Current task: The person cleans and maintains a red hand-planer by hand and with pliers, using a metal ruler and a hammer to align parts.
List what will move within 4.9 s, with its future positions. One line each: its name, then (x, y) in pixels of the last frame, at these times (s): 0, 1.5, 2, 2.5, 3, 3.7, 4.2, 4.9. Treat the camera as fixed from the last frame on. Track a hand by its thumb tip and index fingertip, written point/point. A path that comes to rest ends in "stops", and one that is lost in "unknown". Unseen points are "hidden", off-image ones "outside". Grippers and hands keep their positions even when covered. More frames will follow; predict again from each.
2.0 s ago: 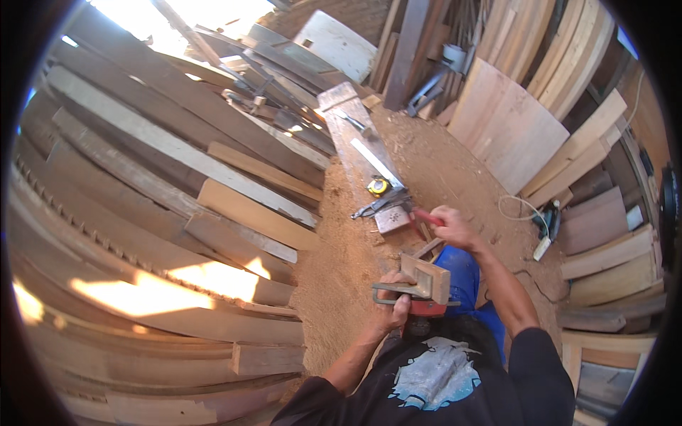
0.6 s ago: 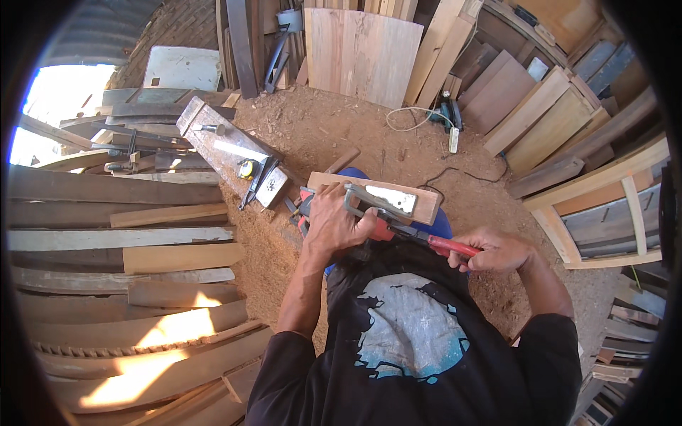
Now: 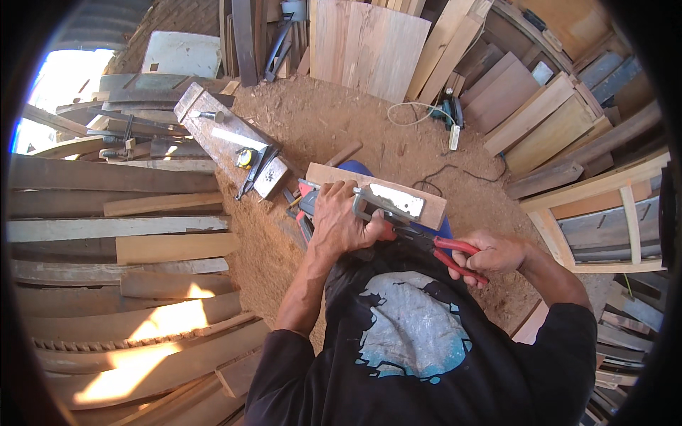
red hand-planer with wooden fence: (368, 208) (368, 204) (364, 201) (368, 201) (369, 200) (353, 204) (353, 211) (361, 216)
red-handled pliers: (440, 250) (439, 241) (434, 229) (437, 228) (443, 232) (425, 252) (423, 255) (430, 266)
left hand: (379, 216)/(368, 196) (370, 209)/(361, 192) (368, 204)/(359, 186) (376, 205)/(369, 187) (382, 204)/(370, 191) (344, 206)/(339, 196) (348, 220)/(342, 204) (371, 232)/(360, 211)
right hand: (469, 269)/(465, 270) (464, 258)/(447, 259) (468, 252)/(455, 242) (462, 248)/(465, 247) (463, 249)/(464, 254) (451, 276)/(436, 279) (450, 278)/(437, 282) (449, 279)/(443, 288)

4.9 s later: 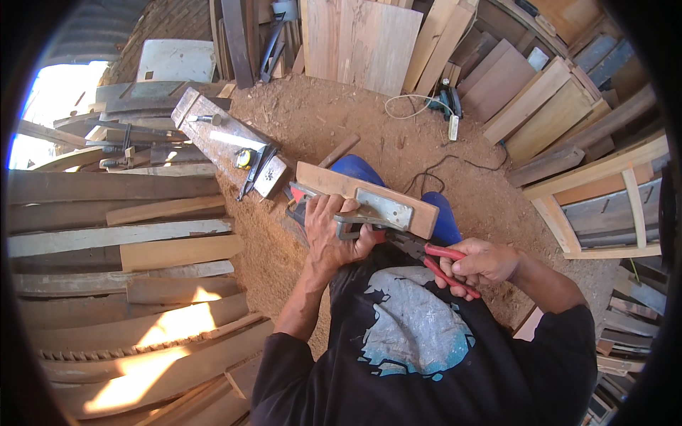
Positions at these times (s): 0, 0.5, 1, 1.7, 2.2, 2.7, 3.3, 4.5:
red-handled pliers: (433, 257) (434, 268) (436, 254) (433, 260) (431, 239) (427, 242) (435, 253) (432, 240)
left hand: (371, 226)/(359, 205) (372, 228)/(360, 209) (370, 228)/(358, 208) (373, 226)/(361, 205) (352, 209)/(343, 194) (356, 210)/(347, 195) (367, 222)/(358, 202) (363, 207)/(354, 191)
right hand: (452, 270)/(447, 279) (456, 272)/(453, 282) (450, 269)/(452, 277) (452, 269)/(445, 279) (455, 265)/(451, 265) (454, 261)/(449, 267) (453, 264)/(451, 275) (457, 260)/(444, 263)

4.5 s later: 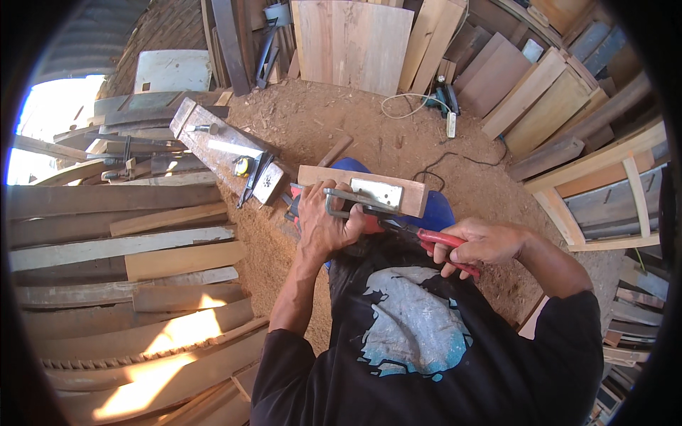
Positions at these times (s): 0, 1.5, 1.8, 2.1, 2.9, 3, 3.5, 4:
red hand-planer with wooden fence: (358, 202) (366, 208) (366, 208) (367, 210) (367, 210) (366, 209) (342, 201) (340, 208)
red-handled pliers: (428, 240) (439, 247) (441, 244) (439, 248) (439, 252) (438, 252) (424, 241) (413, 245)
left hand: (359, 210)/(349, 194) (377, 219)/(364, 204) (379, 220)/(368, 201) (382, 225)/(370, 203) (380, 226)/(368, 205) (377, 224)/(366, 203) (328, 203)/(328, 193) (327, 209)/(324, 199)
right hand: (454, 259)/(442, 262) (456, 262)/(458, 270) (451, 258)/(456, 266) (449, 267)/(461, 272) (449, 261)/(452, 272) (446, 258)/(449, 270) (452, 264)/(450, 270) (443, 270)/(439, 275)

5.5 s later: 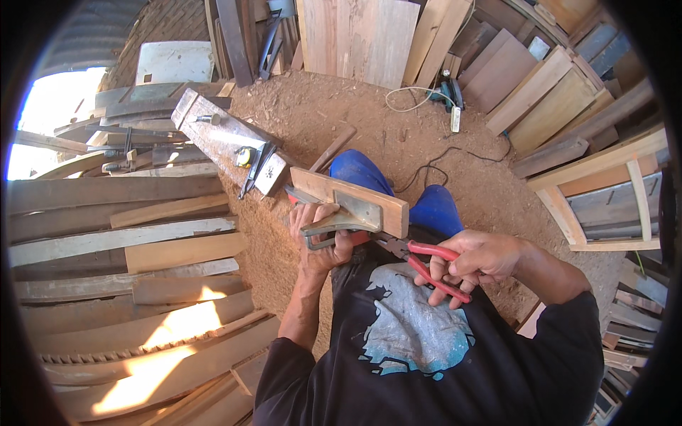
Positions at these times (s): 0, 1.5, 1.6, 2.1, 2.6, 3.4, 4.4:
left hand: (345, 226)/(336, 206) (360, 232)/(346, 212) (359, 231)/(344, 213) (359, 222)/(345, 204) (367, 222)/(354, 204) stops

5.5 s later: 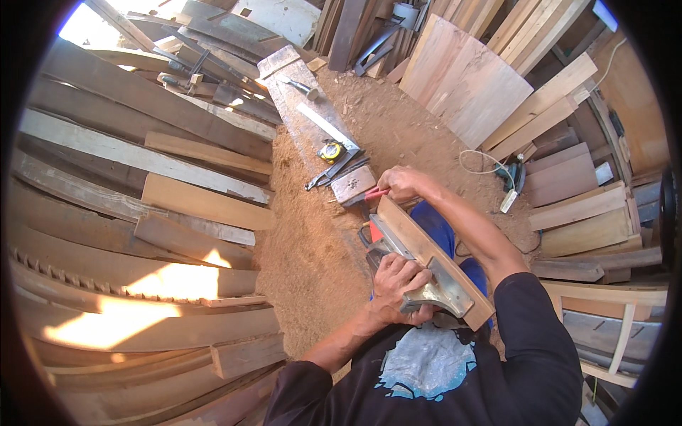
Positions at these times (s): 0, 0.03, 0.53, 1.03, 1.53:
red hand-planer with wooden fence: (423, 273) (421, 272) (418, 267) (399, 261) (407, 229)
red-handled pliers: (369, 196) (367, 198) (363, 195) (388, 192) (388, 192)
left hand: (431, 300)/(432, 274) (430, 300)/(431, 274) (425, 296)/(423, 268) (386, 269)/(388, 248) (387, 211)/(391, 203)
right hand: (392, 196)/(385, 191) (392, 197)/(385, 192) (384, 189)/(382, 179) (467, 223)/(464, 223) (383, 288)/(385, 262)

